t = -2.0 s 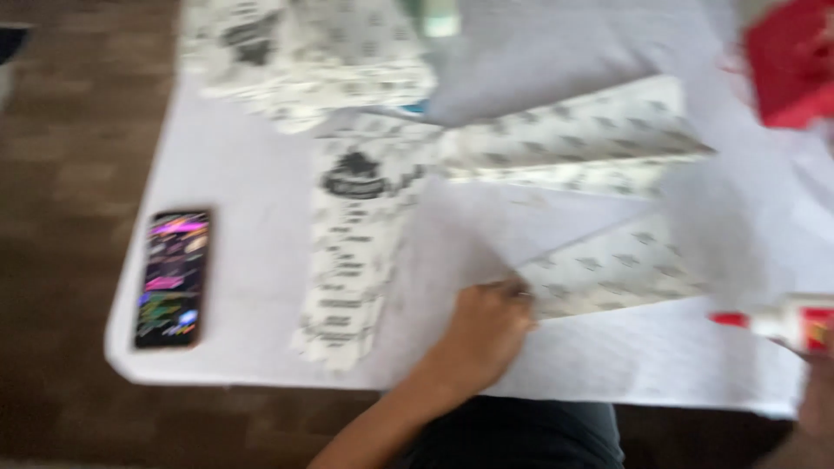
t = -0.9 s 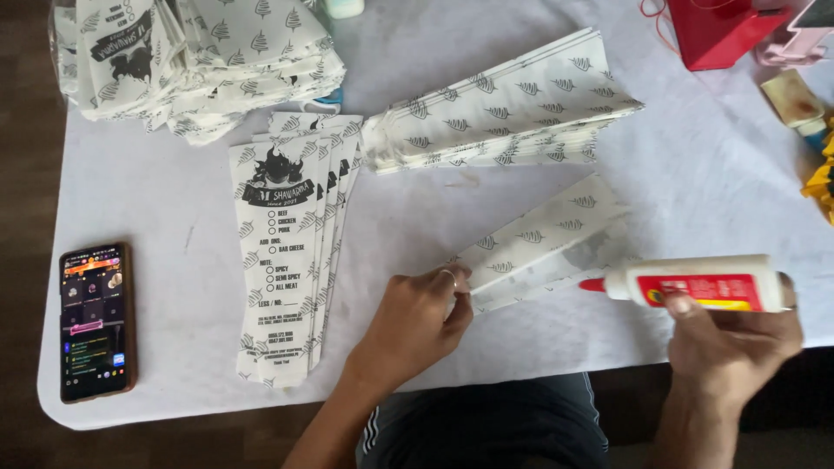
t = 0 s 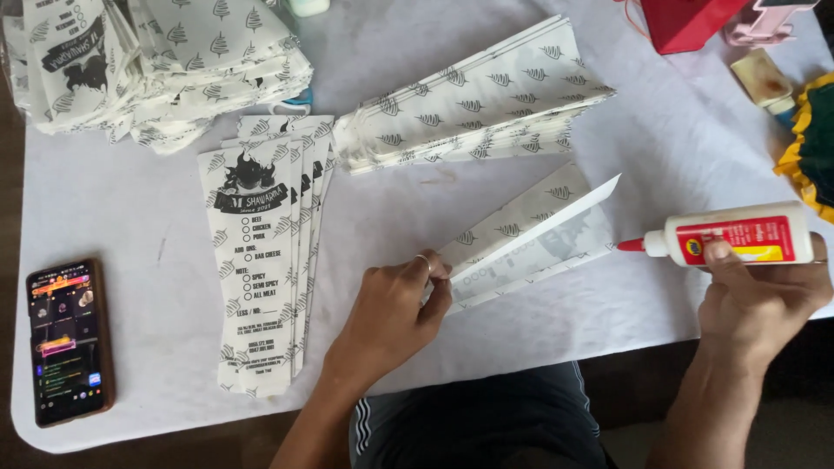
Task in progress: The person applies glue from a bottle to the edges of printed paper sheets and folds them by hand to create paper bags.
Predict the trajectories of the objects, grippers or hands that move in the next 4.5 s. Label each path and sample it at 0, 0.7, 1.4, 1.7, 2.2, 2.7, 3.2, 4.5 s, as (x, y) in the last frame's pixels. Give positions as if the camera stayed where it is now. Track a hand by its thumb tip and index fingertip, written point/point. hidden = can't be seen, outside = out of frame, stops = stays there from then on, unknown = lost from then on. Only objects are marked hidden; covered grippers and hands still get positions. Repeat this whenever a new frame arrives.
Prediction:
white glue bottle with red nozzle: (727, 237) (504, 291) (751, 232) (742, 235) (742, 235) (742, 235) (742, 235) (745, 261)
printed tapered paper bag: (524, 241) (516, 229) (513, 244) (515, 244) (520, 238) (499, 248) (241, 272) (254, 256)
printed tapered paper bag: (480, 89) (480, 89) (480, 89) (480, 89) (480, 89) (481, 87) (540, 240) (526, 243)
left hand: (441, 283)/(441, 278) (430, 269)/(436, 270) (456, 296)/(458, 305) (463, 304)/(465, 307) (459, 290)/(425, 268) (430, 297)/(404, 292) (209, 338)/(192, 322) (452, 292)/(459, 294)
right hand: (713, 243)/(761, 244) (496, 309)/(529, 285) (758, 225)/(780, 249) (503, 323)/(501, 278) (620, 246)/(653, 210) (530, 116)/(502, 107) (542, 283)/(536, 262) (757, 259)/(774, 225)

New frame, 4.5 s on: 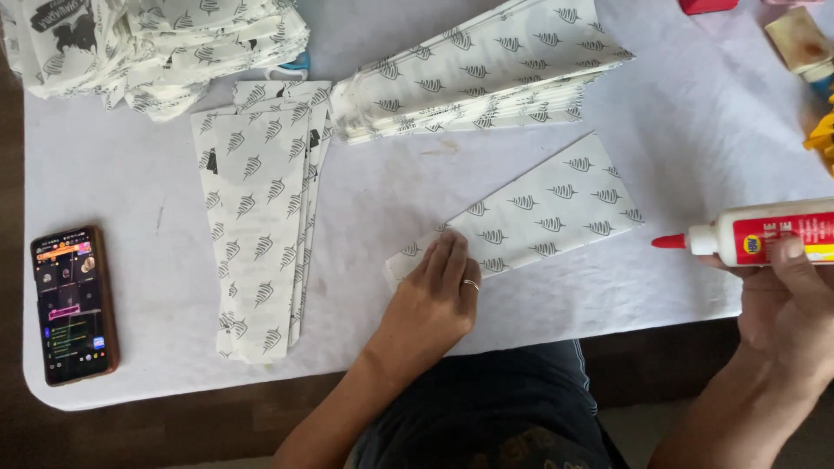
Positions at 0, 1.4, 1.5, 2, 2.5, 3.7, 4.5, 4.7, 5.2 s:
white glue bottle with red nozzle: (769, 236) (778, 220) (771, 219) (619, 238) (489, 262) (761, 215) stops
printed tapered paper bag: (534, 215) (543, 217) (543, 218) (524, 209) (539, 195) (524, 215) (524, 212) stops
left hand: (455, 263)/(462, 265) (448, 254)/(448, 252) (449, 254)/(450, 251) (445, 242)/(448, 242) (442, 235)/(446, 237) (466, 278)/(467, 278) (485, 297)/(480, 274) (481, 283)/(464, 286) (459, 244)/(446, 215)
right hand: (782, 236)/(804, 199) (790, 216)/(821, 208) (783, 217)/(815, 210) (617, 249)/(650, 239) (490, 274)/(520, 250) (586, 240)/(582, 239) (541, 291)/(549, 229) (621, 257)/(661, 209) (568, 103)/(569, 72)

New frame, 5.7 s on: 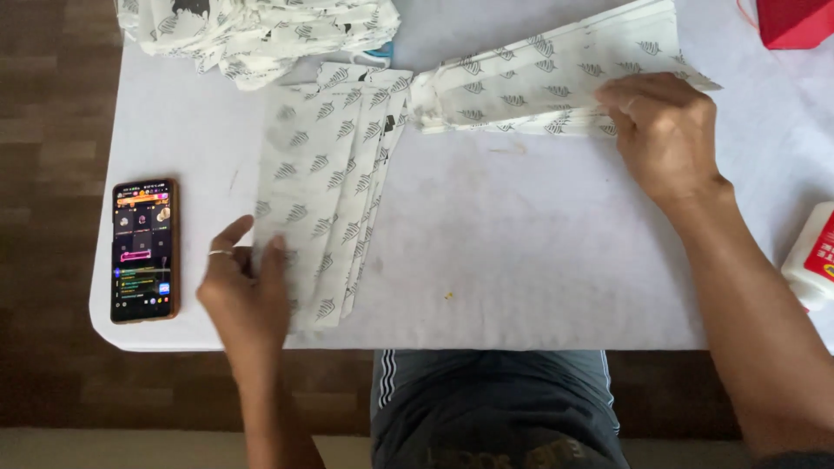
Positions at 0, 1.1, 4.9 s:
printed tapered paper bag: (297, 202) (290, 178) (290, 178)
printed tapered paper bag: (567, 68) (586, 215) hidden
left hand: (277, 242)/(249, 223) (539, 275)/(524, 220) unknown
right hand: (622, 103)/(600, 93) (795, 244)/(830, 241) unknown

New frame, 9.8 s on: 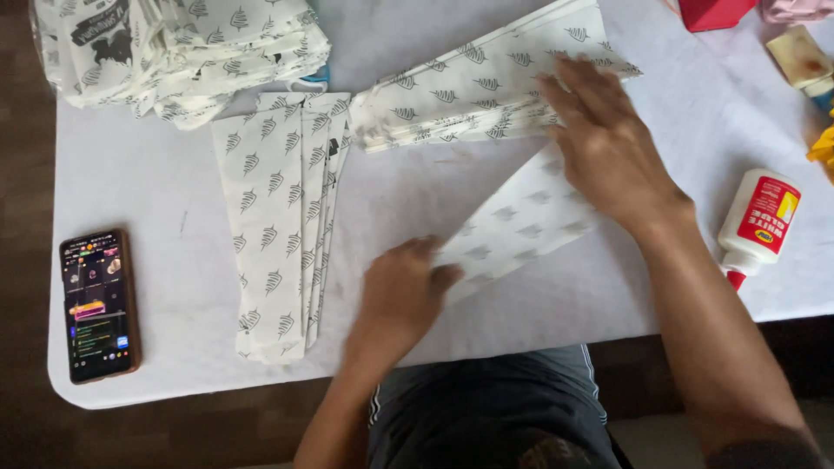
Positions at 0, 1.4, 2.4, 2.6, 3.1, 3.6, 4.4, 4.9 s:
white glue bottle with red nozzle: (758, 221) (801, 241) (683, 250) (639, 243) (782, 236) (671, 233) (581, 233) (779, 212)
printed tapered paper bag: (521, 228) (277, 231) stops
printed tapered paper bag: (502, 72) (550, 217) (553, 215) (551, 210) (559, 218) (563, 209) (559, 201) (554, 215)
left hand: (452, 270)/(438, 256) (505, 264)/(491, 237) (460, 251)/(481, 244) (478, 239)/(468, 246) (475, 235)/(470, 240) (472, 225)/(469, 234) (475, 219)/(476, 223) (486, 277)/(504, 262)
right hand: (564, 131)/(547, 83) (810, 241)/(833, 214) (655, 263)/(678, 266) (613, 260)/(642, 256) (760, 240)/(822, 215) (651, 251)/(673, 242) (588, 242)/(616, 271) (737, 224)/(785, 222)

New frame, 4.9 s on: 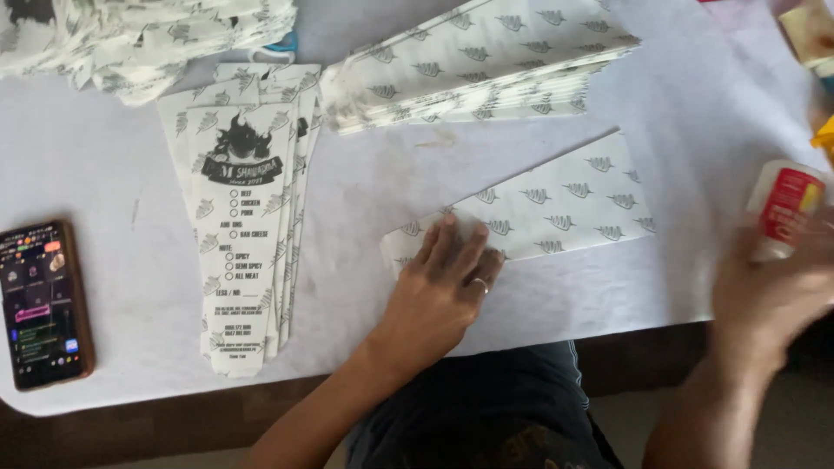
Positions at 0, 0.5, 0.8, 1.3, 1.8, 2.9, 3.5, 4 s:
white glue bottle with red nozzle: (784, 208) (778, 221) (778, 221) (778, 221) (775, 217) (796, 227) (758, 228) (697, 227)
printed tapered paper bag: (547, 208) (546, 205) (535, 212) (188, 164) (235, 235) stops
printed tapered paper bag: (482, 52) (482, 52) (482, 52) (533, 103) (538, 201) (543, 205) (549, 205) (549, 201)
left hand: (473, 275)/(493, 258) (483, 256)/(440, 208) (455, 258)/(434, 245) (198, 272)/(213, 239) (478, 258)/(465, 242) (459, 256)/(474, 243) (440, 248)/(460, 259) (460, 239)/(456, 249)
right hand: (736, 217)/(787, 217) (611, 277)/(654, 215) (602, 137)/(615, 89) (572, 135)/(539, 126) (740, 216)/(801, 195) (786, 226)/(786, 221) (740, 235)/(756, 231) (670, 236)/(702, 234)

